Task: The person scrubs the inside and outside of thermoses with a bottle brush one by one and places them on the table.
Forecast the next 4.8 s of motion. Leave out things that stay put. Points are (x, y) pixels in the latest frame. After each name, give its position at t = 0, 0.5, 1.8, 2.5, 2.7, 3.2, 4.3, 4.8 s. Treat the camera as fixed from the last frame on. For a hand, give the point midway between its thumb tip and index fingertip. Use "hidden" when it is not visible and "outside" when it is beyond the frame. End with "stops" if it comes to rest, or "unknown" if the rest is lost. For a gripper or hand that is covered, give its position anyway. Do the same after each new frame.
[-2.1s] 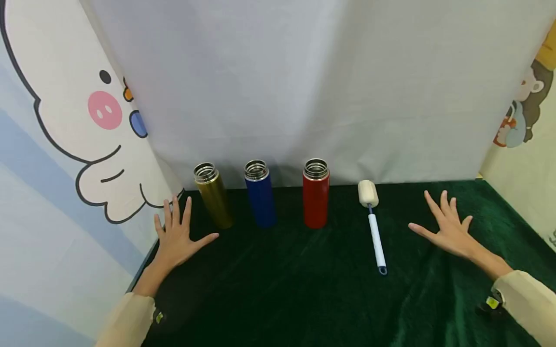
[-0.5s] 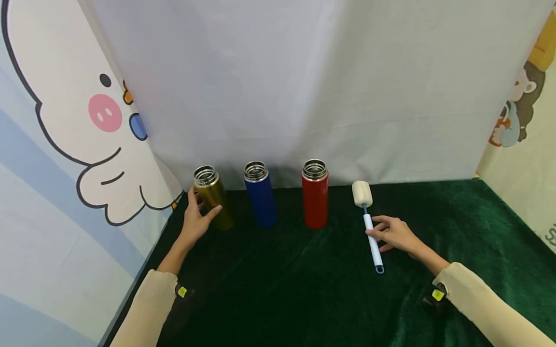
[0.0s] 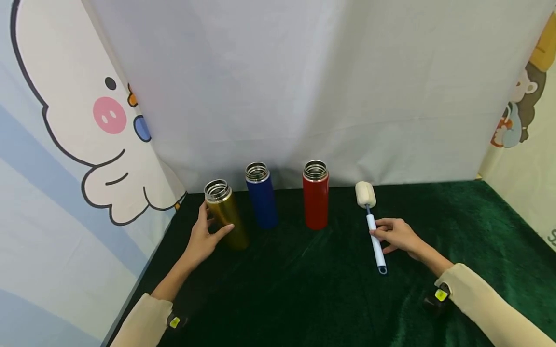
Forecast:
gold thermos: (228, 216) (254, 226) (307, 237) (308, 237) (307, 237) (308, 237) (308, 242) (309, 242)
sponge bottle brush with light blue handle: (372, 226) (377, 222) (390, 199) (411, 189) (412, 186) (390, 175) (332, 144) (310, 161)
left hand: (222, 208) (247, 217) (298, 227) (298, 227) (298, 227) (298, 226) (304, 233) (304, 234)
right hand: (364, 225) (368, 222) (371, 208) (398, 184) (406, 182) (391, 170) (334, 115) (304, 143)

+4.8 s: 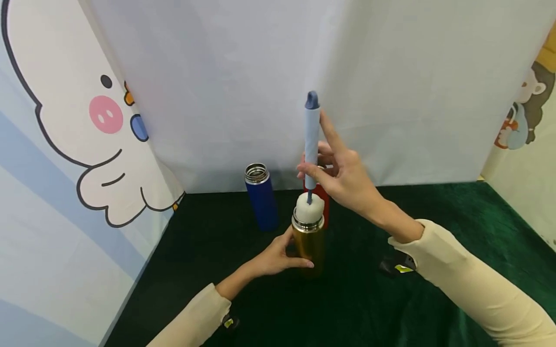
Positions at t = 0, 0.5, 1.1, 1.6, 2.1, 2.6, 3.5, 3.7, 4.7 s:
gold thermos: (309, 245) (310, 242) (309, 241) (309, 240) (311, 239) (312, 231) (310, 237) (310, 243) (302, 241)
sponge bottle brush with light blue handle: (311, 164) (313, 185) (311, 193) (312, 213) (319, 211) (357, 194) (357, 202) (337, 224) (373, 200)
left hand: (304, 236) (305, 236) (304, 235) (304, 234) (305, 234) (300, 238) (298, 242) (299, 245) (293, 244)
right hand: (305, 145) (309, 166) (305, 173) (303, 194) (319, 183) (373, 166) (366, 182) (342, 205) (394, 178)

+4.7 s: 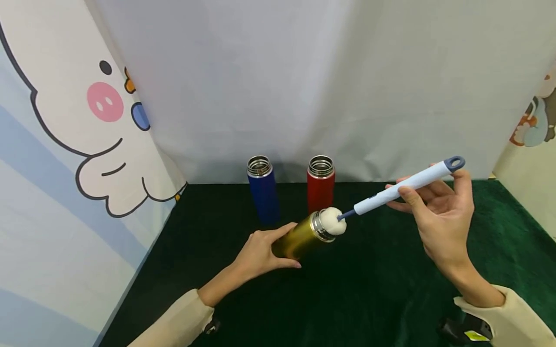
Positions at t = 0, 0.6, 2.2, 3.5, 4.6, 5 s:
gold thermos: (304, 237) (302, 235) (307, 243) (310, 240) (315, 235) (309, 233)
sponge bottle brush with light blue handle: (381, 199) (359, 207) (332, 232) (373, 211) (392, 200) (380, 201)
right hand: (404, 177) (379, 188) (347, 211) (392, 195) (415, 181) (402, 182)

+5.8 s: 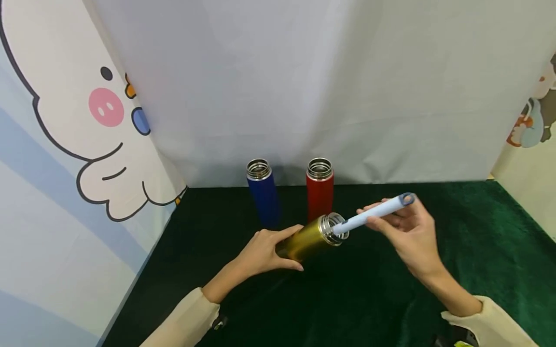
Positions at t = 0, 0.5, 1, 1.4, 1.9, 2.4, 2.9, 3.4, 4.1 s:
sponge bottle brush with light blue handle: (346, 227) (356, 220) (395, 208) (381, 214) (343, 235) (357, 222) (396, 208) (377, 209) (365, 214)
right hand: (366, 208) (376, 198) (418, 186) (403, 195) (362, 218) (380, 204) (414, 189) (396, 192) (381, 199)

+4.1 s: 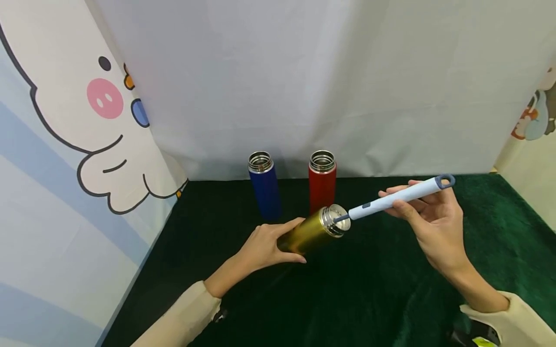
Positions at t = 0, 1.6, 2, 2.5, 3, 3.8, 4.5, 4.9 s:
gold thermos: (313, 231) (308, 225) (317, 226) (324, 239) (316, 227) (303, 233) (296, 229) (300, 237)
sponge bottle brush with light blue handle: (368, 208) hidden (430, 207) (423, 190) (438, 203) (367, 207) (365, 242) (356, 230)
left hand: (300, 236) (295, 232) (303, 234) (306, 240) (301, 234) (300, 232) (292, 227) (294, 235)

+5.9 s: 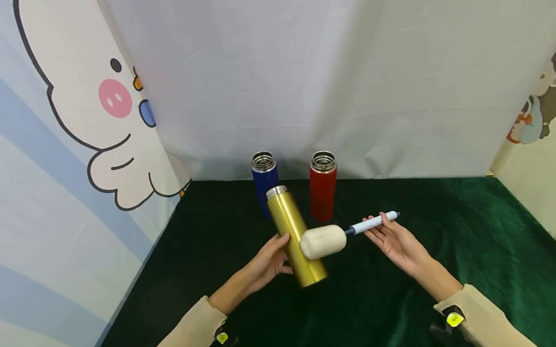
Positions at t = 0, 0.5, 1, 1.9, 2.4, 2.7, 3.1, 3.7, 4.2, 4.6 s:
gold thermos: (296, 238) (299, 239) (304, 249) (298, 233) (303, 238) (305, 238) (301, 235) (304, 241) (301, 240) (295, 235)
sponge bottle brush with light blue handle: (353, 229) (355, 238) (344, 201) (358, 240) (345, 209) (347, 200) (357, 239) (345, 213) (346, 212) (354, 249)
right hand: (373, 212) (367, 210) (368, 196) (373, 214) (371, 200) (372, 198) (374, 215) (369, 201) (368, 207) (365, 220)

